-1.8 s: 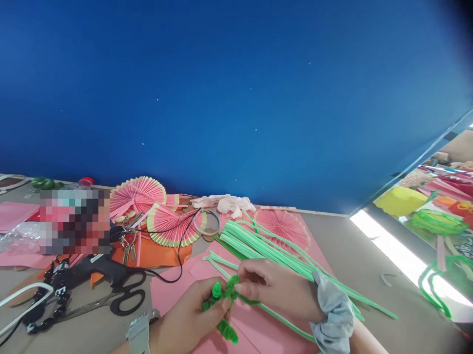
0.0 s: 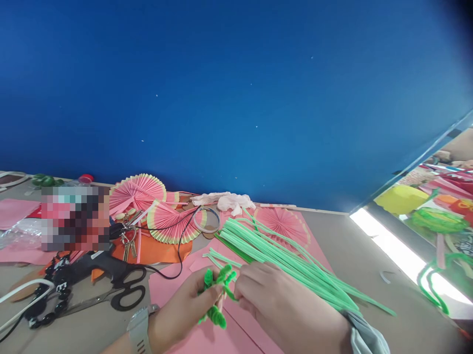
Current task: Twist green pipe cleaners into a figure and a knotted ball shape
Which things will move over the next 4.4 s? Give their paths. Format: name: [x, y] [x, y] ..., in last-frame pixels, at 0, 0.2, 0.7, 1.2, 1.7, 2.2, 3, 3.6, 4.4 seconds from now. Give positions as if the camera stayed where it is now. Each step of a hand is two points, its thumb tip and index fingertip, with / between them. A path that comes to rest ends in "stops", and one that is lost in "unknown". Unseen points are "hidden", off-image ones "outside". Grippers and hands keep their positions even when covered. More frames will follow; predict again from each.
green pipe cleaner figure: [219, 293] [219, 291] [216, 289] [217, 292] [217, 291] [218, 291] [217, 288] [220, 287] [213, 278]
left hand: [226, 284]/[220, 295] [225, 280]/[224, 291] [220, 272]/[225, 271] [221, 275]/[226, 276] [221, 275]/[224, 265] [223, 279]/[227, 282] [223, 272]/[227, 274] [227, 282]/[226, 287] [219, 271]/[223, 274]
right hand: [250, 291]/[246, 303] [248, 296]/[244, 303] [242, 278]/[241, 289] [239, 269]/[233, 269] [235, 266]/[242, 279] [235, 266]/[240, 279] [236, 282]/[229, 275] [247, 280]/[233, 283] [232, 266]/[230, 273]

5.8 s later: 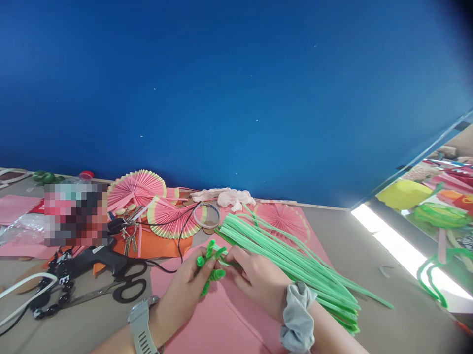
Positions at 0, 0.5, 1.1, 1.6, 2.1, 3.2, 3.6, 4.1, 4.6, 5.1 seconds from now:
left hand: [214, 258]/[219, 264] [218, 270]/[223, 277] [219, 265]/[223, 270] [208, 251]/[209, 252] [219, 264]/[222, 269] [215, 260]/[218, 258] [213, 269]/[217, 270] [215, 258]/[215, 260] [220, 269]/[222, 276] [217, 261]/[218, 263]
right hand: [232, 266]/[228, 267] [232, 264]/[228, 272] [236, 261]/[229, 266] [231, 272]/[220, 271] [236, 270]/[228, 273] [235, 268]/[227, 270] [244, 279]/[232, 287] [240, 270]/[229, 275] [248, 269]/[235, 277] [235, 278]/[231, 283]

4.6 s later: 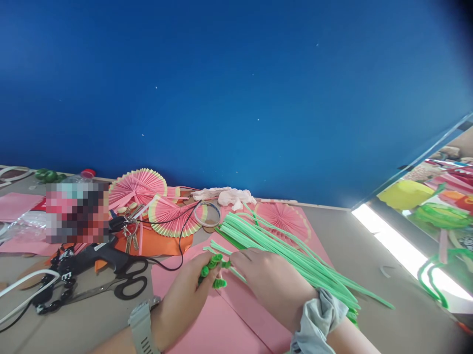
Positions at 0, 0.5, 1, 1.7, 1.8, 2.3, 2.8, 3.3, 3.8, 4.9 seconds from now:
green pipe cleaner figure: [214, 268] [209, 266] [218, 275] [212, 267] [211, 266] [206, 263] [219, 277] [207, 262] [216, 274] [213, 270]
left hand: [221, 267]/[222, 274] [218, 259]/[218, 261] [224, 271]/[224, 280] [218, 260]/[219, 257] [216, 261]/[217, 254] [211, 260]/[212, 262] [226, 272]/[226, 282] [213, 256]/[215, 255] [226, 272]/[226, 278] [221, 267]/[222, 274]
right hand: [248, 267]/[235, 276] [236, 277]/[231, 282] [245, 266]/[241, 274] [226, 264]/[218, 264] [225, 267]/[217, 268] [226, 278]/[217, 274] [237, 264]/[232, 273] [227, 261]/[221, 269] [229, 265]/[230, 269] [227, 266]/[222, 271]

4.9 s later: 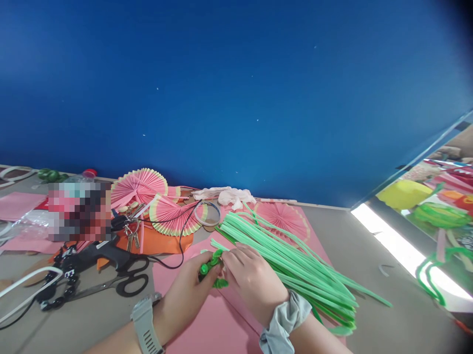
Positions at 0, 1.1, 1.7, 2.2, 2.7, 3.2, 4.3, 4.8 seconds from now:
left hand: [221, 265]/[222, 272] [219, 262]/[223, 262] [218, 266]/[222, 273] [222, 263]/[223, 274] [219, 269]/[224, 278] [220, 268]/[225, 278] [211, 275]/[224, 279] [221, 270]/[224, 280]
right hand: [227, 264]/[222, 268] [228, 267]/[221, 264] [231, 272]/[227, 272] [232, 269]/[230, 274] [227, 269]/[228, 274] [225, 268]/[229, 273] [229, 270]/[227, 277] [228, 267]/[232, 288]

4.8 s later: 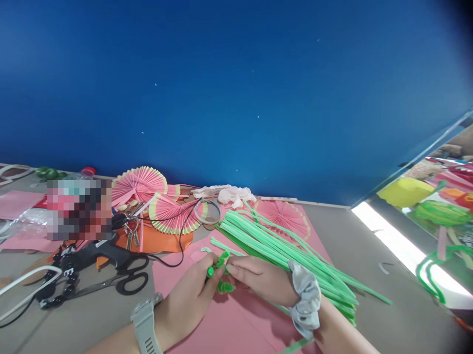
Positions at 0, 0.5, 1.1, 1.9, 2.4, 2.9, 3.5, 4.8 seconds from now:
green pipe cleaner figure: [220, 270] [214, 275] [213, 275] [217, 274] [218, 273] [223, 264] [223, 272] [214, 250]
left hand: [221, 268]/[225, 278] [222, 261]/[223, 271] [223, 261]/[214, 276] [222, 270]/[225, 276] [221, 268]/[223, 278] [221, 261]/[227, 258] [221, 259]/[228, 258] [216, 254]/[215, 247]
right hand: [228, 265]/[232, 286] [231, 269]/[230, 270] [230, 269]/[230, 271] [224, 262]/[231, 282] [225, 261]/[228, 276] [232, 249]/[235, 266] [236, 250]/[238, 260] [216, 261]/[219, 265]

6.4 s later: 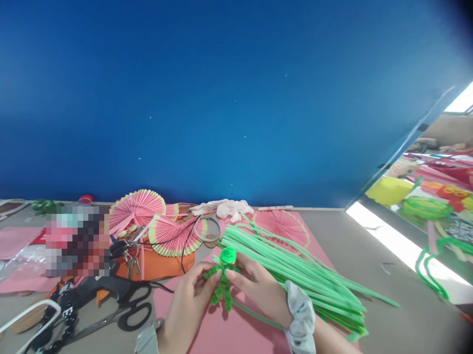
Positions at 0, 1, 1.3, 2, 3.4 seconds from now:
green pipe cleaner figure: [225, 273] [264, 205] stops
bundle of light green pipe cleaners: [292, 270] [292, 270] [292, 270] [292, 270] [267, 260]
left hand: [220, 273]/[222, 275] [220, 274]/[225, 281] [221, 273]/[226, 282] [223, 276]/[228, 287] [216, 283]/[223, 273]
right hand: [225, 269]/[227, 275] [272, 199]/[272, 191] unknown

